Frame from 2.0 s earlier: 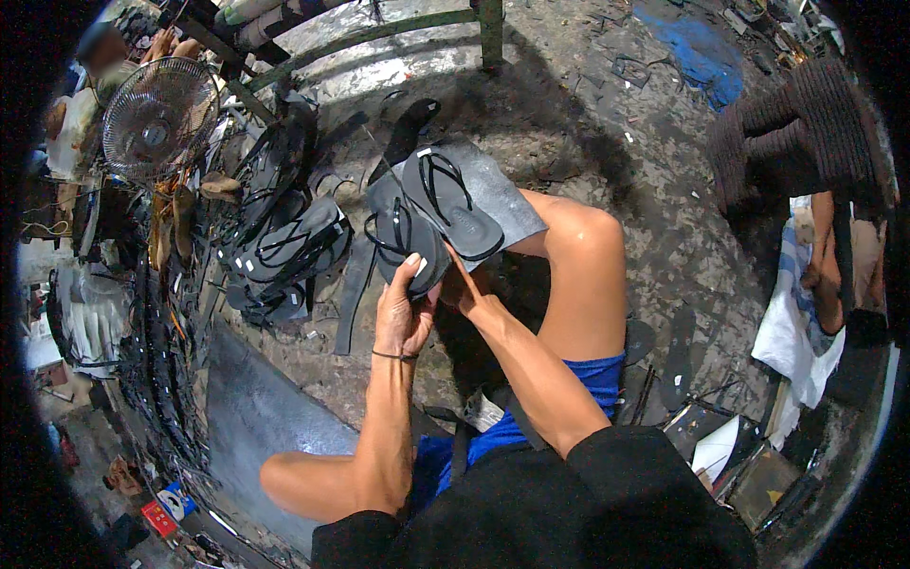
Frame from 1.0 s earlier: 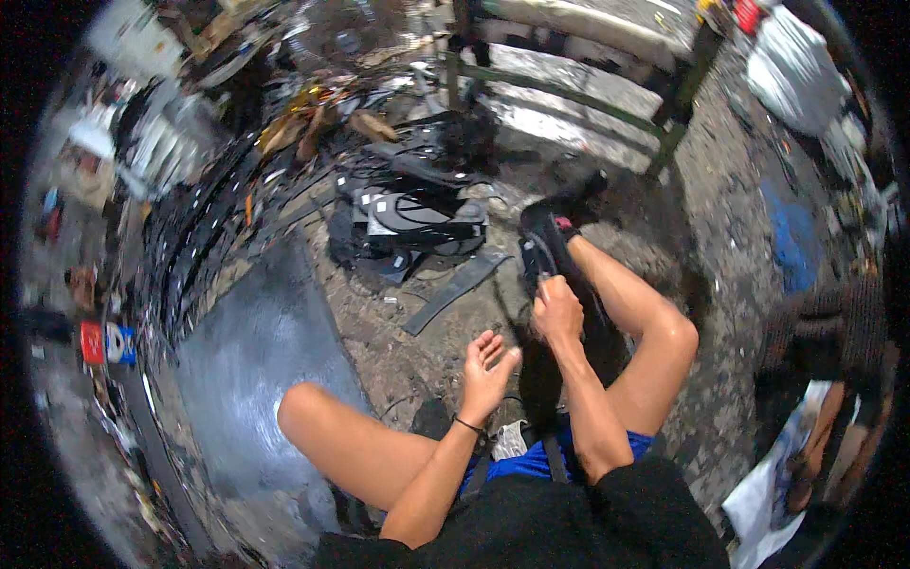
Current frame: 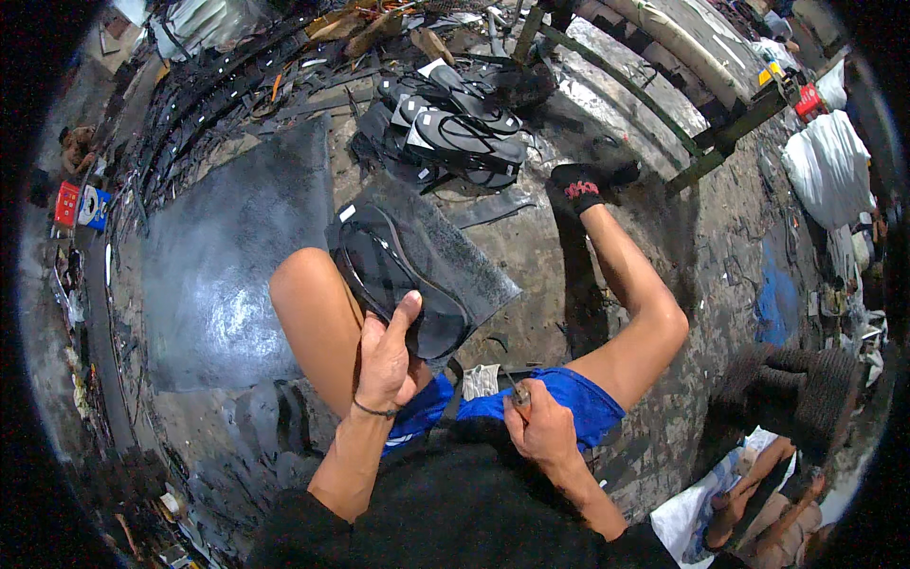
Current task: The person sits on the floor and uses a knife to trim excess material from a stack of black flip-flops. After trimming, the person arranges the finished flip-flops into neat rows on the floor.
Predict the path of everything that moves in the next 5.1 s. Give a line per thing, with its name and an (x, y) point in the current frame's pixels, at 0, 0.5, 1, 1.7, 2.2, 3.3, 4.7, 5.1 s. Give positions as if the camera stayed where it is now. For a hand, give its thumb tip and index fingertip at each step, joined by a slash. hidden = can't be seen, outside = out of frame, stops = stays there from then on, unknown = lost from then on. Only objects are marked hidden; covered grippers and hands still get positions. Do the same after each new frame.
long-bladed knife: (516, 391) (460, 378) (426, 195) (629, 210) (608, 240) (416, 108) (502, 221) (118, 206)
black flip-flop: (398, 282) (393, 296) (419, 332) (424, 181) (453, 131) stops
dark rubber offcut: (462, 259) (449, 272) (467, 263) (488, 252) (488, 252) (488, 252) hidden hidden
left hand: (415, 297)/(413, 281) (412, 324)/(408, 300) (442, 394)/(425, 346) (436, 195)/(436, 188) (262, 242)/(237, 237) (327, 280)/(300, 268) outside outside
right hand: (504, 406)/(519, 384) (444, 333)/(444, 306) (430, 198)/(436, 189) (563, 297)/(547, 273) (608, 272)/(595, 270) (434, 130)/(447, 108) (426, 200)/(411, 258) (147, 184)/(135, 213)

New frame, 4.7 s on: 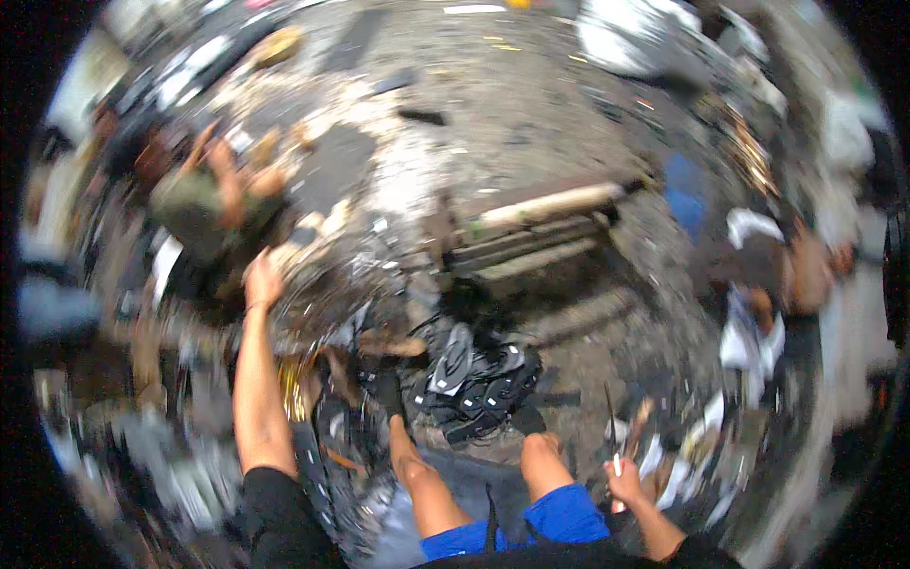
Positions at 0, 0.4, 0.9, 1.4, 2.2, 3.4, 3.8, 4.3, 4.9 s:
long-bladed knife: (613, 441) (557, 566) (539, 557) (542, 536) (558, 509) (598, 425) (545, 371) (420, 420) (402, 439)
electric fan with wire cage: (320, 306) (320, 306) (320, 306) (296, 308) (328, 260) (334, 270) stops
black flip-flop: (563, 558) (563, 558) (563, 558) (563, 558) (563, 558) (563, 558) (563, 558) (563, 558) (574, 532)
left hand: (278, 266)/(268, 249) (299, 289)/(295, 291) (292, 265)/(293, 276) (262, 279)/(262, 290) (286, 258)/(288, 248) (280, 389)/(292, 398) (532, 537)/(544, 536) (616, 483)/(614, 480) (558, 517)/(551, 531)
right hand: (604, 465)/(610, 470) (550, 555)/(557, 559) (527, 554)/(530, 562) (528, 541)/(535, 551) (536, 538)/(542, 548) (594, 441)/(607, 427) (595, 387)/(577, 368) (437, 429)/(415, 429) (529, 459)/(519, 472)

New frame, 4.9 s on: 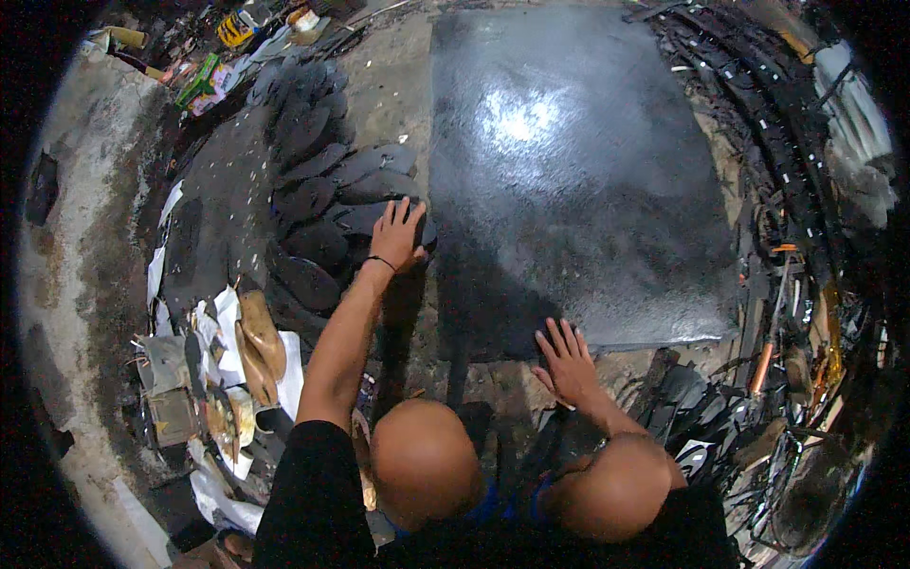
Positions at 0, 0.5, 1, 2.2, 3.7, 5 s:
black flip-flop: (373, 220) (356, 191) (577, 248) (515, 322) stops
black flip-flop: (316, 245) (316, 245) (316, 245) (316, 245) (516, 278) (511, 281)
black flip-flop: (377, 186) (377, 186) (377, 186) (377, 186) (377, 186) (476, 186)
left hand: (417, 239)/(419, 204) (326, 202)/(313, 174) (486, 402)/(495, 397) (467, 327)/(450, 319) (464, 280)/(452, 270) (360, 184)/(369, 176)
right hand: (538, 364)/(545, 329) (528, 301)/(560, 248) (635, 290)/(648, 276) (567, 317)/(603, 297) (573, 277)/(586, 269) (524, 218)/(525, 189)

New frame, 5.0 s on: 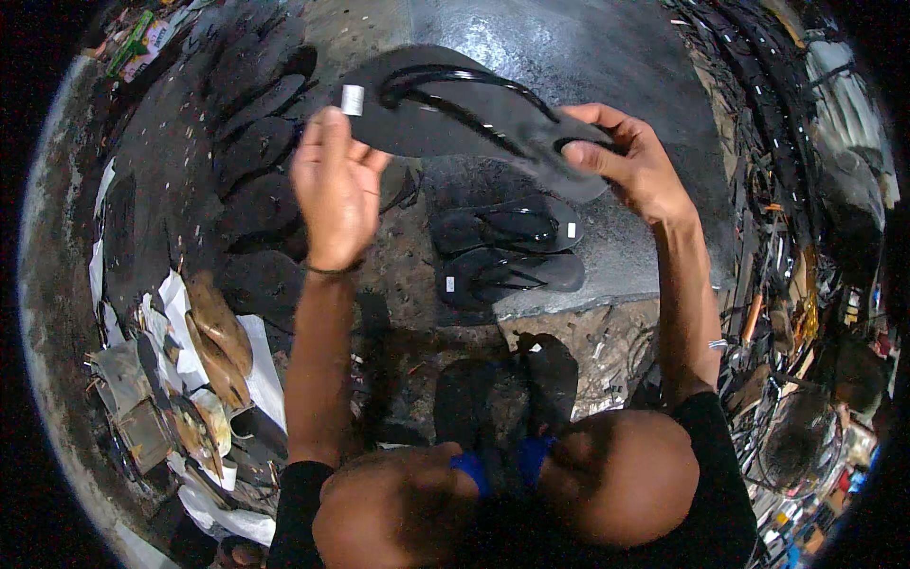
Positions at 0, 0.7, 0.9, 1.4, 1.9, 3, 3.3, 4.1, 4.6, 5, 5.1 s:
black flip-flop: (476, 118) (506, 179) (503, 181) (519, 193) (492, 176) stops
black flip-flop: (346, 90) (346, 90) (346, 90) (346, 90) (346, 90) (473, 104) (493, 122) (486, 130) stops
black flip-flop: (351, 128) (351, 128) (351, 128) (351, 128) (371, 141) (376, 166) (376, 166) (338, 163) (475, 41) (493, 92) (495, 94)
left hand: (334, 113)/(345, 104) (441, 187)/(427, 175) (439, 188)/(424, 176) (436, 196)/(424, 184) (357, 164)/(364, 117) (412, 119)/(415, 105) (440, 131)/(429, 121) (384, 165)/(364, 138) (387, 50)/(383, 50) (429, 99)/(415, 98) (430, 102)/(416, 100)
right hand: (565, 157)/(555, 122) (552, 169)/(564, 158) (546, 171)/(572, 154) (606, 252)/(608, 238) (606, 334)/(606, 322) (516, 95)/(526, 64) (561, 122)/(568, 114) (541, 141)/(560, 126) (556, 47)/(551, 46) (541, 84)/(552, 86) (536, 86)/(553, 85)

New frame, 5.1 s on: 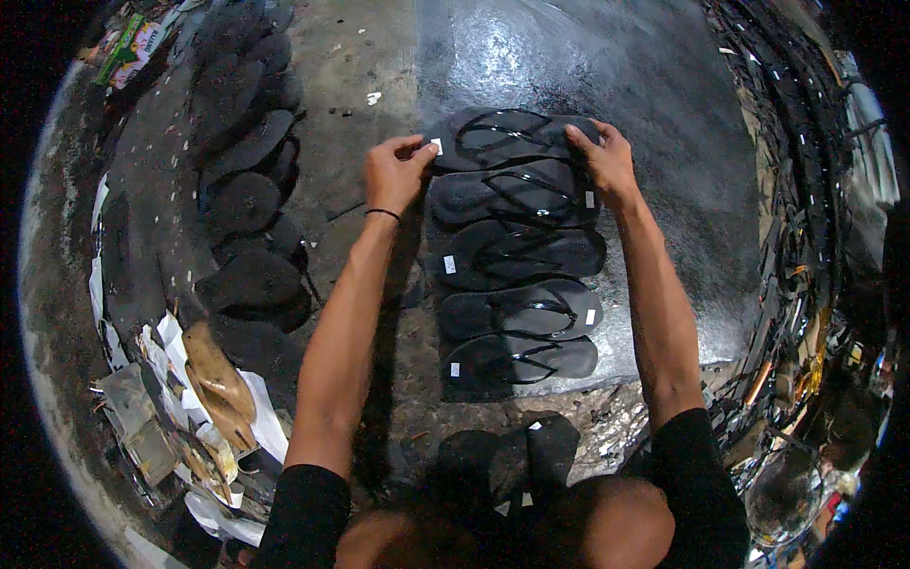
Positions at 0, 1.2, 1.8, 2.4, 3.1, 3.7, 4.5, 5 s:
black flip-flop: hidden (186, 150) (235, 112) (473, 42) (486, 86) (499, 88) stops
black flip-flop: hidden hidden hidden hidden (302, 247) (223, 228) (494, 46) (497, 55)
black flip-flop: (260, 351) (283, 341) (395, 350) (395, 350) (395, 350) (437, 337) (468, 296) hidden
left hand: (435, 148)/(418, 141) (325, 381)/(283, 370) (238, 151)/(215, 111) (410, 65)/(410, 67) (402, 129)/(368, 107) (192, 203)/(190, 210) (422, 69)/(408, 71) (426, 70)/(407, 69)
right hand: (563, 128)/(581, 122) (326, 334)/(333, 297) (551, 245)/(533, 211) (571, 64)/(567, 63) (540, 113)/(556, 96) (508, 303)/(481, 277) (554, 38)/(559, 39) (553, 52)/(583, 37)

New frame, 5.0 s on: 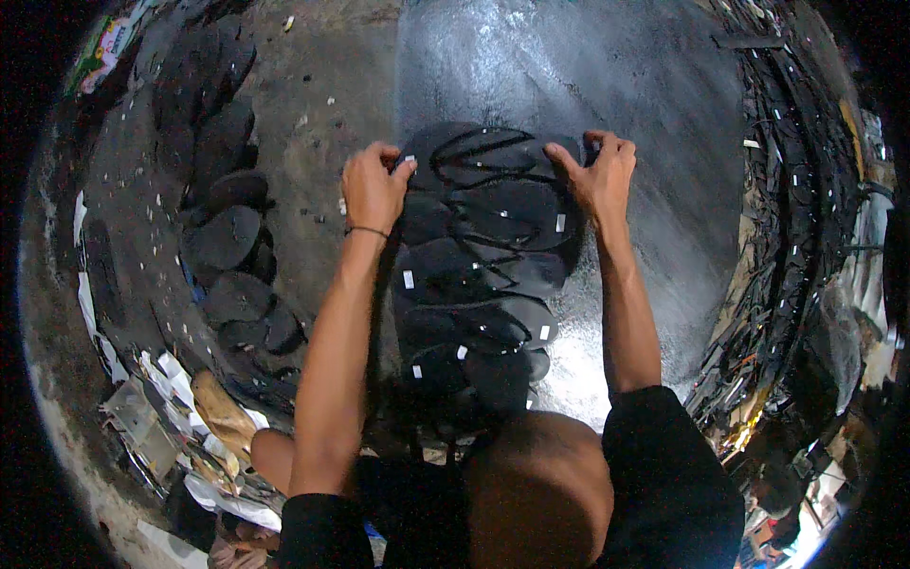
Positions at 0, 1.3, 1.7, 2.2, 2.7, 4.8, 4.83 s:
black flip-flop: (225, 239) (225, 239) (224, 236) (219, 235) (490, 86) (472, 66) (472, 66)
black flip-flop: hidden hidden hidden hidden hidden (426, 51) (449, 37)
black flip-flop: hidden (398, 332) (369, 325) hidden hidden hidden hidden
left hand: (413, 156)/(392, 148) (361, 277)/(361, 269) (252, 254)/(234, 217) (261, 280)/(234, 236) (416, 92)/(401, 77) (342, 54)/(315, 40) (359, 39)/(324, 27)
right hand: (561, 146)/(601, 129) (403, 290)/(401, 243) (393, 274)/(389, 238) (306, 245)/(251, 223) (577, 89)/(588, 85) (549, 103)/(549, 71) (566, 77)/(566, 54)

